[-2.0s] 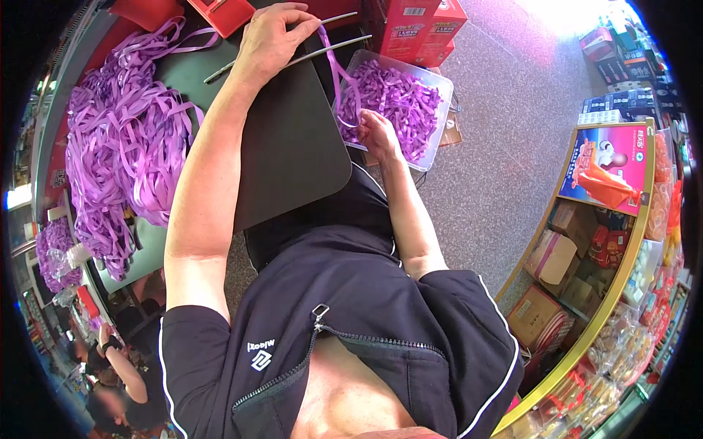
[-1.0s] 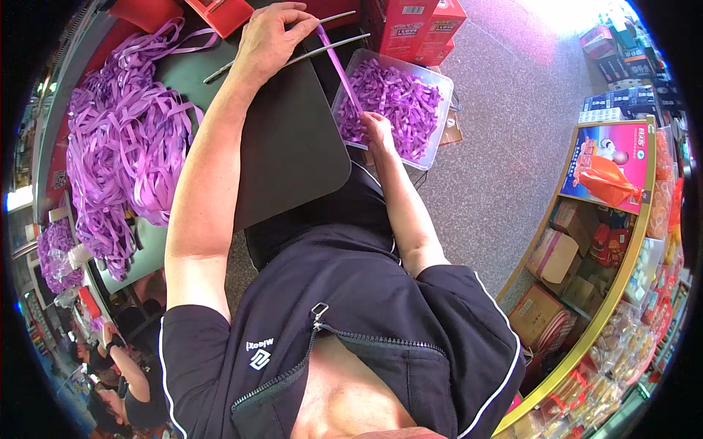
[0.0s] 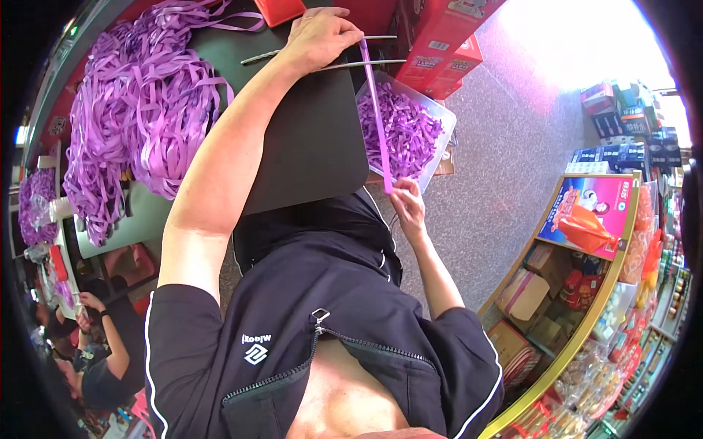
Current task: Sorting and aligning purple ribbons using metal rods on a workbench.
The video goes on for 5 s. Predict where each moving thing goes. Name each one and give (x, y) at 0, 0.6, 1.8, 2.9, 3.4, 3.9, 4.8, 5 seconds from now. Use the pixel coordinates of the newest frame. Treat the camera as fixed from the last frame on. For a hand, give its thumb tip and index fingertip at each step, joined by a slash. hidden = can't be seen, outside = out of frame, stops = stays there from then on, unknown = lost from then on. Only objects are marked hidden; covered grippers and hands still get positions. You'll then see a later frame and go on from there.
purple ribbon: (378, 115) (407, 130) (377, 67) (383, 91) (375, 56) (372, 40) (372, 58) (371, 54)
left hand: (359, 35)/(353, 32) (366, 35)/(363, 35) (347, 47)/(353, 39) (358, 43)/(366, 36) (356, 43)/(366, 36) (354, 45)/(357, 32) (353, 35)/(361, 22) (350, 37)/(354, 24)
right hand: (391, 197)/(391, 192) (444, 269)/(438, 232) (349, 27)/(341, 37) (392, 160)/(404, 154) (417, 40)/(401, 33) outside/(362, 6) (395, 66)/(379, 78) (396, 55)/(381, 74)

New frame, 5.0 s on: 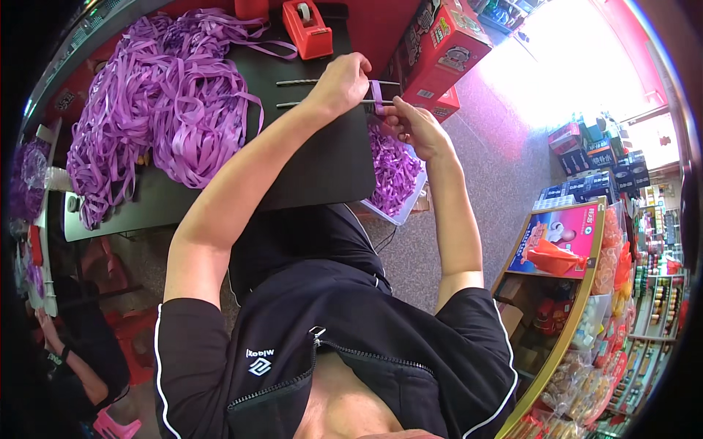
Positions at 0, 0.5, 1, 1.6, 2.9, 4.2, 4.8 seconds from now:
left hand: (363, 79)/(367, 70) (370, 63)/(383, 75) (358, 61)/(378, 75) (358, 59)/(383, 69) (356, 62)/(382, 61) (378, 76)/(382, 77) (378, 78)/(379, 82)
right hand: (397, 98)/(382, 113) (405, 91)/(388, 110) (347, 16)/(343, 19) (328, 12)/(332, 20) (332, 35)/(331, 43) (397, 66)/(390, 87) (396, 79)/(386, 82)

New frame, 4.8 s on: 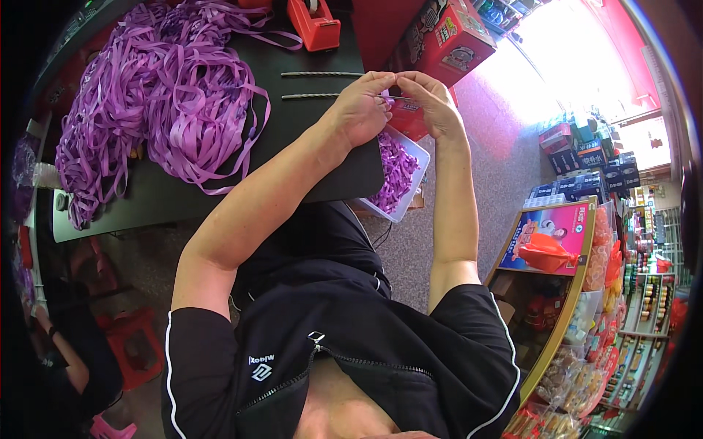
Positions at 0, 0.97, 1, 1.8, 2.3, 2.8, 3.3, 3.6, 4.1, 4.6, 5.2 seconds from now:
left hand: (388, 73)/(389, 77) (375, 63)/(382, 65) unknown
right hand: (406, 76)/(395, 78) (384, 88)/(391, 87) (384, 88)/(391, 87) (394, 95)/(383, 97) (385, 96)/(373, 90) (393, 93)/(377, 93) (408, 88)/(390, 94) (399, 89)/(395, 94) (376, 91)/(368, 89) (370, 94)/(363, 92) (367, 100)/(360, 98)

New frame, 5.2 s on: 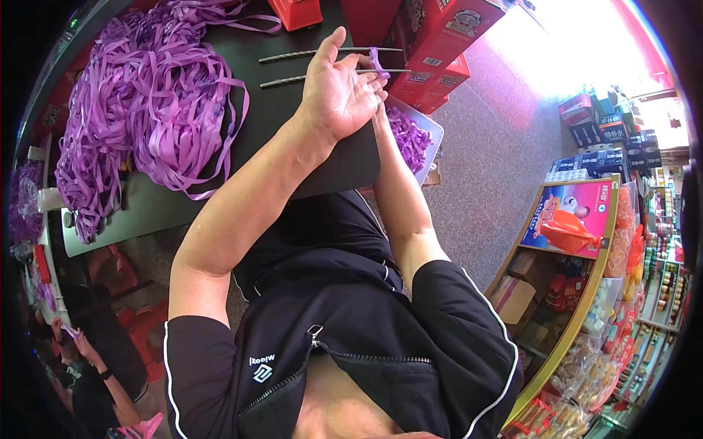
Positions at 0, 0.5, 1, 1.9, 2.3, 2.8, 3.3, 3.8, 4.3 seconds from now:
left hand: (341, 31)/(374, 57) (341, 32)/(373, 59) (340, 30)/(351, 51) (339, 27)/(354, 52) unknown
right hand: (365, 75)/(356, 74) (364, 75)/(357, 74) (432, 58)/(424, 59) (366, 57)/(367, 56) (381, 54)/(378, 55) (402, 48)/(400, 53) (387, 54)/(396, 56) (391, 61)/(393, 63) (390, 61)/(387, 70)

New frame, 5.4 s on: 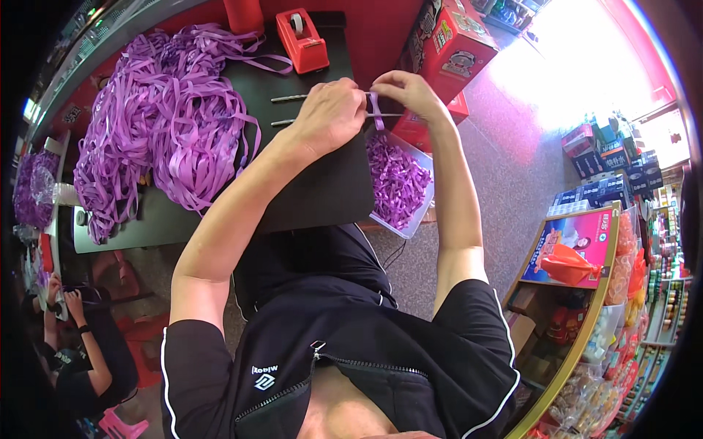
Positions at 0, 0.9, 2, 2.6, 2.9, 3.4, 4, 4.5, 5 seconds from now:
purple ribbon: (376, 110) (380, 106) (412, 155) (447, 165) hidden hidden hidden hidden hidden
left hand: (363, 114)/(362, 102) (364, 119)/(359, 110) (412, 171)/(406, 165) (356, 295)/(367, 270) unknown
right hand: (381, 88)/(377, 84) (383, 119)/(384, 125) (407, 179)/(413, 170) (434, 180)/(436, 175) (385, 197)/(398, 189) (401, 200)/(407, 193) (429, 157)/(428, 150) (230, 120)/(231, 109) (334, 311)/(312, 290)

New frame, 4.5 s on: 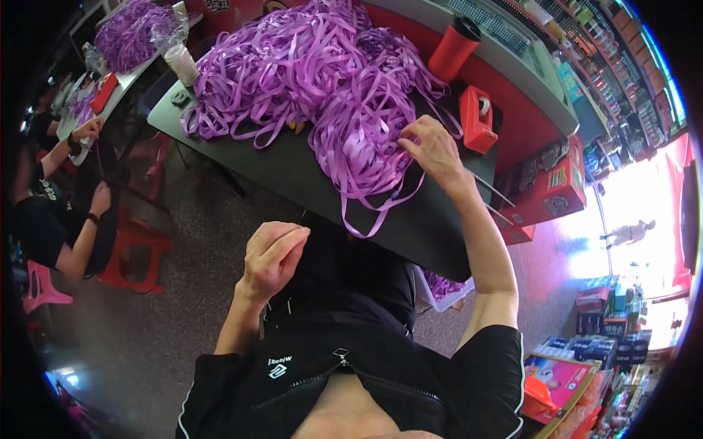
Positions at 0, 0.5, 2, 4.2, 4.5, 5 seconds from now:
purple ribbon: hidden (424, 305) (505, 205) (481, 208) (474, 207) (467, 207)
left hand: (303, 239)/(305, 234) (404, 292)/(429, 262) (513, 195)/(509, 187) (499, 192)/(495, 185) (497, 190)/(494, 184) (501, 193)/(497, 189)
right hand: (403, 141)/(406, 133) (480, 332)/(473, 313) (506, 211)/(502, 209) (478, 205)/(478, 201) (460, 218)/(462, 215) (455, 224)/(450, 221)

